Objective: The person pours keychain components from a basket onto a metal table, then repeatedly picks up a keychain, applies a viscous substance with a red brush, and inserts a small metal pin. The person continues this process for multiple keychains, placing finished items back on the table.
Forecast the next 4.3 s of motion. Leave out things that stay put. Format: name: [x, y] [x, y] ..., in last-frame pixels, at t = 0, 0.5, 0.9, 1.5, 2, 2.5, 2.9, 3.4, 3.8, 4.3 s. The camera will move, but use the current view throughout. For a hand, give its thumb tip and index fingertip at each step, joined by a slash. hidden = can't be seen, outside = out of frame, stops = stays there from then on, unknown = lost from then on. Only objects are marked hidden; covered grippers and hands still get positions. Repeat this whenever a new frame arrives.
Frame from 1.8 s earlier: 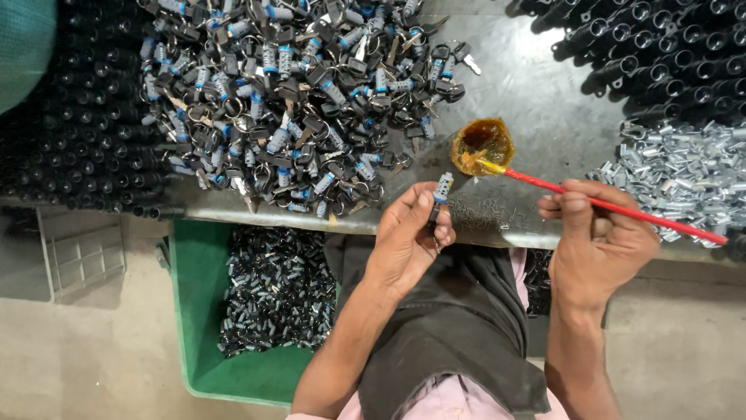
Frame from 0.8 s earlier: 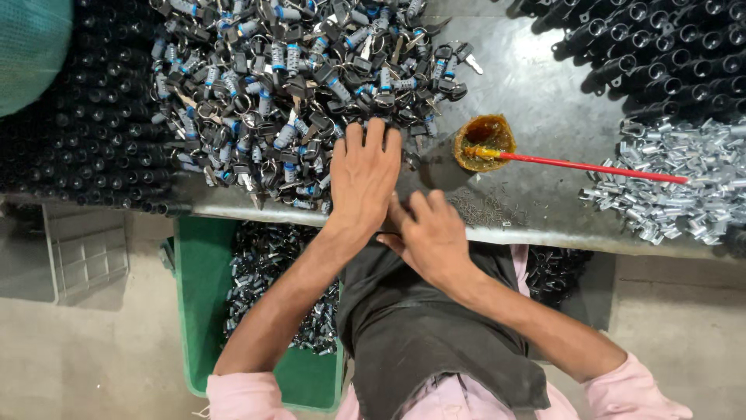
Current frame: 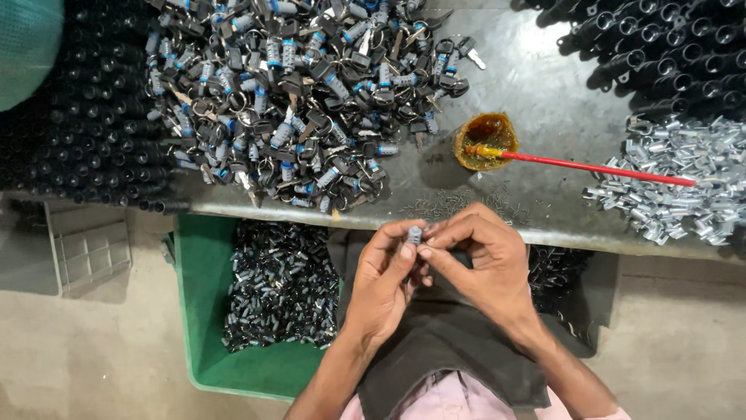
red brush: [583, 167] [583, 167] [583, 167] [603, 173] [573, 174] stops
grey lock cylinder with keys: [414, 238] [424, 245] [435, 256] [447, 170] hidden hidden hidden hidden hidden hidden
grey lock cylinder with keys: [382, 149] [382, 149] [382, 149] [382, 149] [382, 149] [382, 185] [382, 213] [392, 229] [381, 210] [388, 243]
left hand: [409, 247]/[418, 227] [417, 251]/[431, 230] [431, 258]/[451, 246] [426, 178]/[438, 173] [358, 260]/[356, 242] [385, 147]/[384, 132] [387, 221]/[397, 217] [407, 230]/[406, 235] [390, 211]/[389, 199] [415, 244]/[417, 246]
right hand: [427, 250]/[434, 243] [440, 255]/[445, 244] [448, 264]/[473, 241] [590, 170]/[587, 166] [495, 228]/[490, 210] [400, 234]/[393, 210] [423, 234]/[422, 223] [422, 238]/[423, 228] [426, 221]/[435, 217] [431, 249]/[434, 240]

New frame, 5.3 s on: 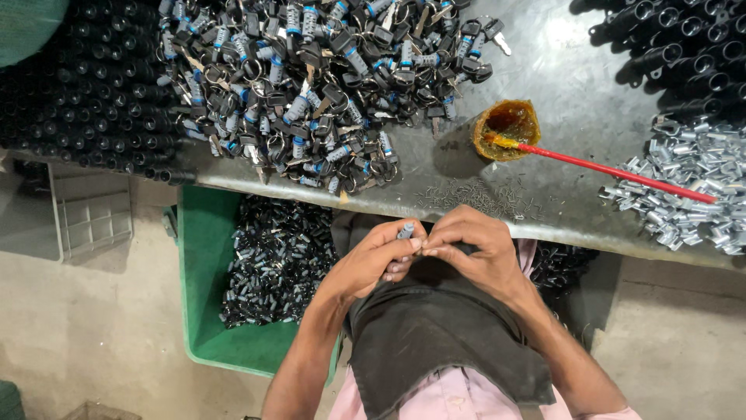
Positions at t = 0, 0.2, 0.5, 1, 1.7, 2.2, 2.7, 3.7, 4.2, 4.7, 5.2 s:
red brush: [601, 169] [601, 169] [601, 169] [601, 169] [601, 169] [628, 171] [558, 154] [558, 154] [558, 154] [628, 159] [619, 151]
grey lock cylinder with keys: [404, 233] [404, 212] [396, 206] [420, 227] [441, 214] [460, 153] [389, 209] hidden hidden hidden hidden
grey lock cylinder with keys: hidden hidden hidden hidden hidden hidden hidden [347, 174] [415, 219] [429, 238] [460, 201]
left hand: [417, 241]/[418, 248] [416, 216]/[410, 219] [401, 213]/[405, 198] [418, 238]/[406, 224] [443, 223]/[431, 213] [458, 168]/[451, 155] [388, 219]/[378, 211] [344, 181]/[346, 166] [405, 209]/[426, 212] [430, 244]/[444, 237] [451, 208]/[457, 196]
right hand: [429, 249]/[431, 239] [431, 231]/[439, 224] [437, 226]/[444, 219] [436, 234]/[444, 227] [550, 178]/[577, 146] [608, 169]/[608, 160] [493, 224]/[494, 207] [435, 224]/[436, 217] [550, 186]/[556, 182] [614, 155]/[625, 160] [569, 203]/[581, 199]

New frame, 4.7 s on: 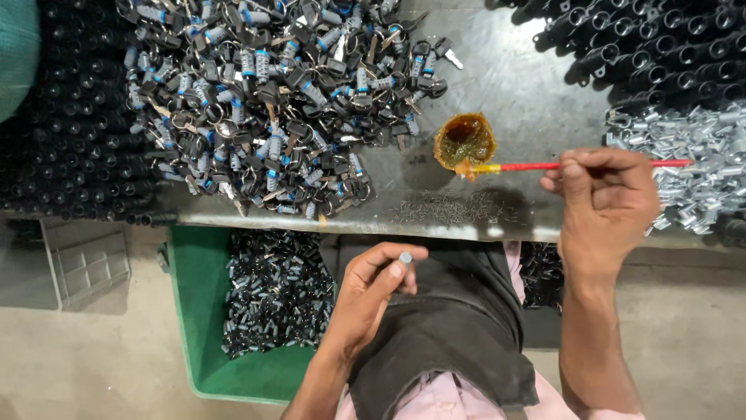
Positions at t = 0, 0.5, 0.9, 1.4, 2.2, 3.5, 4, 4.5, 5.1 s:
red brush: [576, 166] [554, 165] [554, 165] [554, 165] [585, 199] [546, 194] stops
grey lock cylinder with keys: [404, 259] [428, 220] [456, 232] [461, 241] [427, 201] hidden hidden hidden hidden
grey lock cylinder with keys: [356, 166] [356, 166] [356, 166] [356, 166] [356, 166] [305, 189] [411, 244] [416, 248] [429, 259]
small metal pin: hidden hidden hidden [482, 240] hidden hidden hidden hidden [467, 233]
left hand: [405, 265]/[419, 256] [420, 228]/[426, 215] [446, 241]/[452, 226] [448, 248]/[460, 238] [404, 202]/[423, 195] [315, 193]/[336, 187] [405, 253]/[412, 236] [408, 255]/[418, 240] [418, 262]/[434, 248]
right hand: [567, 161]/[579, 164] [530, 212]/[539, 208] [473, 242]/[483, 238] [471, 254]/[489, 230] [569, 183]/[572, 176] [435, 239]/[439, 239] [422, 257]/[429, 249] [429, 259]/[432, 250] [450, 256]/[467, 215]

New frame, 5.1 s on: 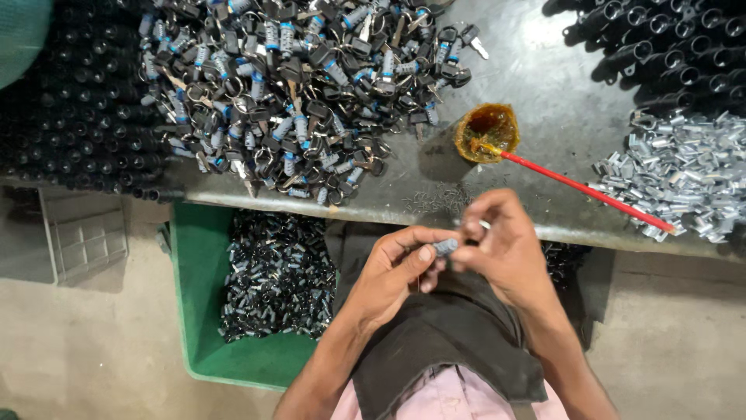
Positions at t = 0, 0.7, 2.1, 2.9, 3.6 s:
red brush: [576, 186] [595, 189] [576, 177] [576, 177] [593, 175]
grey lock cylinder with keys: [442, 249] [450, 174] hidden hidden hidden
grey lock cylinder with keys: hidden hidden [411, 231] [433, 238] [450, 167]
small metal pin: [484, 224] hidden hidden [459, 228] hidden
left hand: [431, 250]/[448, 238] [434, 178]/[447, 173] [406, 245]/[406, 226] [427, 245]/[436, 230] [434, 170]/[445, 169]
right hand: [464, 246]/[485, 206] [590, 176]/[586, 175] [423, 241]/[428, 233] [449, 246]/[464, 214] [594, 168]/[591, 167]

